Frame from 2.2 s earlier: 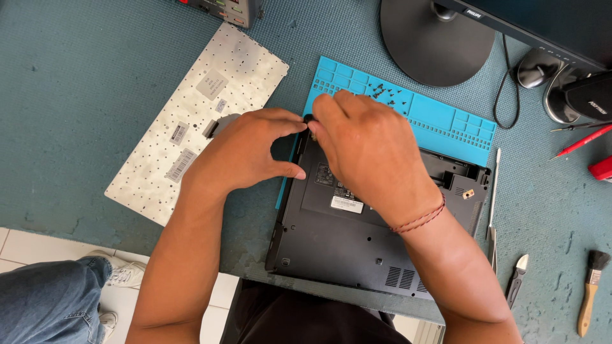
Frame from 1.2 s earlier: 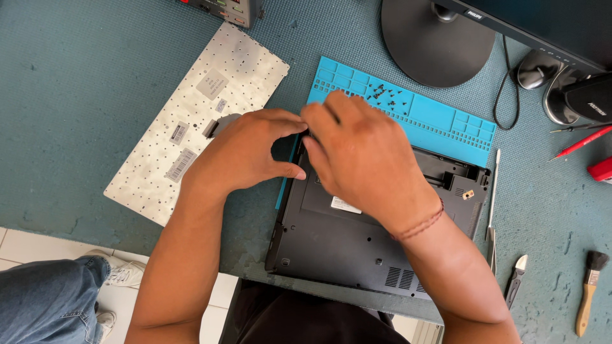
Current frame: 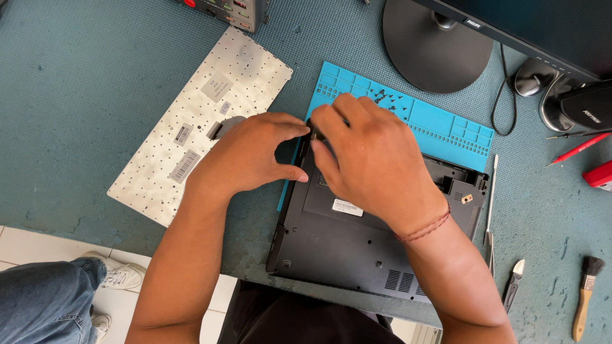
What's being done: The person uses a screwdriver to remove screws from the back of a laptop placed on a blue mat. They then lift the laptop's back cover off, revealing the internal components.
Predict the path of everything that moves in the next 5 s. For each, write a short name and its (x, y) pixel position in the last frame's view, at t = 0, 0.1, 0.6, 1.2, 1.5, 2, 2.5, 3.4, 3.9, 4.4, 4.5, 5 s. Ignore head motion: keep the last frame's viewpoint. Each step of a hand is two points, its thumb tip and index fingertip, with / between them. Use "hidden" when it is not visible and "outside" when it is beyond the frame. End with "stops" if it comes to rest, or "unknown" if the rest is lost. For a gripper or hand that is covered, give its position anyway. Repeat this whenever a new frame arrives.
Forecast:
black and red screwdriver with a tan collar: (319, 135) (320, 134) (322, 133) (324, 132) (325, 129) (321, 138) (397, 165) (434, 201) (445, 196) (434, 195) (426, 198) (370, 152)
tiny black screw: hidden hidden hidden hidden hidden hidden hidden (381, 178) (379, 94) hidden hidden hidden
left hand: (304, 181)/(307, 131) (304, 180)/(311, 132) (304, 180)/(307, 132) (305, 180)/(308, 132) (306, 179)/(308, 133) (305, 179)/(306, 131) (326, 170)/(330, 149) (377, 172)/(381, 173) (370, 94)/(365, 107) (354, 110)/(351, 111) (345, 121)/(346, 117) (303, 178)/(307, 122)
right hand: (321, 134)/(325, 130) (316, 123)/(338, 127) (328, 129)/(327, 137) (324, 131)/(336, 133) (324, 129)/(342, 133) (331, 137)/(333, 139) (415, 159)/(422, 158) (461, 202)/(462, 202) (467, 197)/(467, 202) (456, 195)/(456, 197) (452, 196)/(451, 198) (382, 142)/(391, 150)

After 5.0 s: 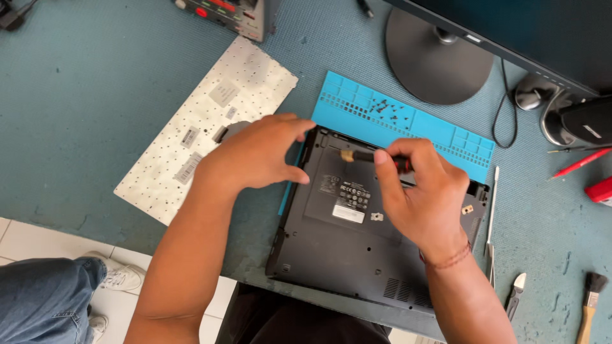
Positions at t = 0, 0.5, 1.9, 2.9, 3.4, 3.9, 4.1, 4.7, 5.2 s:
black and red screwdriver with a tan collar: (370, 159) (325, 124) hidden hidden hidden hidden hidden (318, 124) (325, 122)
left hand: (304, 182)/(310, 128) (301, 189)/(307, 127) (305, 189)/(304, 129) (301, 184)/(303, 143) (302, 185)/(302, 142) (302, 185)/(306, 133) (303, 185)/(303, 142) (303, 186)/(302, 141) (303, 186)/(306, 137)
right hand: (381, 149)/(390, 157) (330, 113)/(339, 119) (318, 115)/(326, 117) (317, 124)/(319, 113) (321, 109)/(338, 120) (326, 123)/(320, 120) (312, 116)/(335, 121) (337, 131)/(314, 116) (317, 126)/(323, 113)

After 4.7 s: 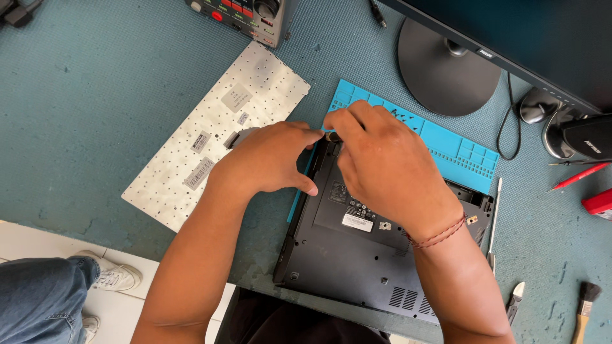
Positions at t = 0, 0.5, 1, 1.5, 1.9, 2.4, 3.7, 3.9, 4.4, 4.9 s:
black and red screwdriver with a tan collar: (337, 137) (343, 134) (335, 136) (341, 134) (341, 135) (344, 133) (425, 235) (424, 239) (434, 234) (433, 236)
left hand: (315, 195)/(314, 150) (315, 195)/(318, 146) (314, 195)/(317, 145) (315, 194)/(314, 150) (314, 195)/(318, 140) (314, 195)/(314, 148) (402, 225)/(399, 230) (407, 228)/(407, 233) (388, 127)/(379, 128) (389, 124)/(377, 133)
right hand: (356, 144)/(333, 128) (335, 138)/(342, 126) (341, 126)/(354, 126) (351, 140)/(343, 126) (350, 141)/(342, 125) (341, 128)/(356, 125) (461, 238)/(448, 236) (462, 245)/(452, 243) (468, 246)/(463, 243) (467, 250)/(457, 247)

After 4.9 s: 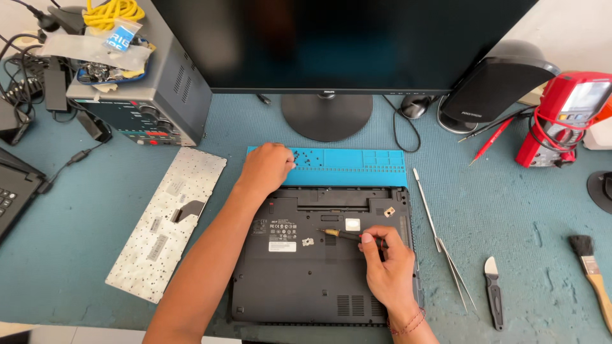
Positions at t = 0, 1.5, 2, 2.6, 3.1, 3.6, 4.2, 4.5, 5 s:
black and red screwdriver with a tan collar: (352, 237) (428, 255) (453, 262) (446, 265) (442, 258) stops
left hand: (291, 164)/(281, 173) (282, 256)/(262, 221) (349, 288)/(342, 257) (381, 319)/(387, 303) (384, 302)/(377, 301) (371, 280)/(347, 225) (361, 278)/(346, 232) (279, 216)/(266, 193) (264, 186)/(256, 183)
right hand: (367, 236)/(365, 237) (428, 255)/(429, 255) (450, 258)/(454, 257) (447, 265)/(455, 262) (406, 308)/(425, 308) (398, 309)/(425, 311) (399, 275)/(422, 270) (395, 200)/(409, 182) (393, 196)/(407, 191)

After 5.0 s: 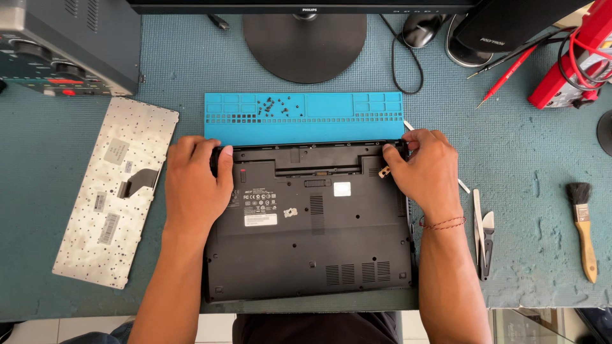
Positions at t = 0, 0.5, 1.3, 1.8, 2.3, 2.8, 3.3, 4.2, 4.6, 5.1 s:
left hand: (229, 149)/(219, 144) (229, 145)/(220, 145) (215, 187)/(195, 168) (229, 221)/(198, 191) (234, 222)/(195, 188) (245, 243)/(215, 210) (244, 243)/(213, 208) (229, 242)/(204, 210) (230, 241)/(200, 213) (223, 241)/(198, 212)
right hand: (389, 151)/(405, 142) (391, 147)/(407, 143) (389, 151)/(406, 140) (389, 223)/(418, 203) (385, 236)/(415, 214) (389, 244)/(416, 229) (389, 244)/(414, 227) (381, 227)/(409, 211) (227, 195)/(232, 146) (220, 199)/(230, 148)

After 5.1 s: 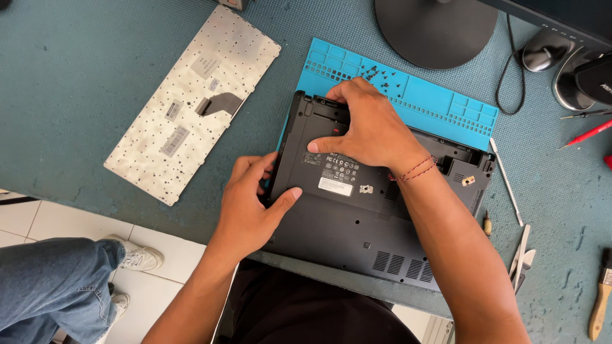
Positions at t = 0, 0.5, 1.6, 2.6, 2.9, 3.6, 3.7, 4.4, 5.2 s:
black laptop with back cover: (379, 196) (381, 198) (376, 199) (376, 199) (374, 198) (375, 198) (377, 198) (397, 195) (403, 195)
left hand: (300, 192)/(276, 155) (280, 236)/(263, 199) (280, 254)/(264, 215) (306, 238)/(267, 200) (301, 237)/(265, 200) (298, 234)/(261, 201) (301, 231)/(268, 200) (438, 216)/(440, 176) (445, 221)/(450, 177)
right hand: (308, 150)/(331, 102) (313, 152)/(330, 106) (442, 253)/(468, 239) (436, 249)/(469, 240) (437, 250)/(470, 240) (438, 255)/(467, 244) (437, 263)/(465, 251) (430, 264)/(463, 252) (440, 273)/(470, 262)

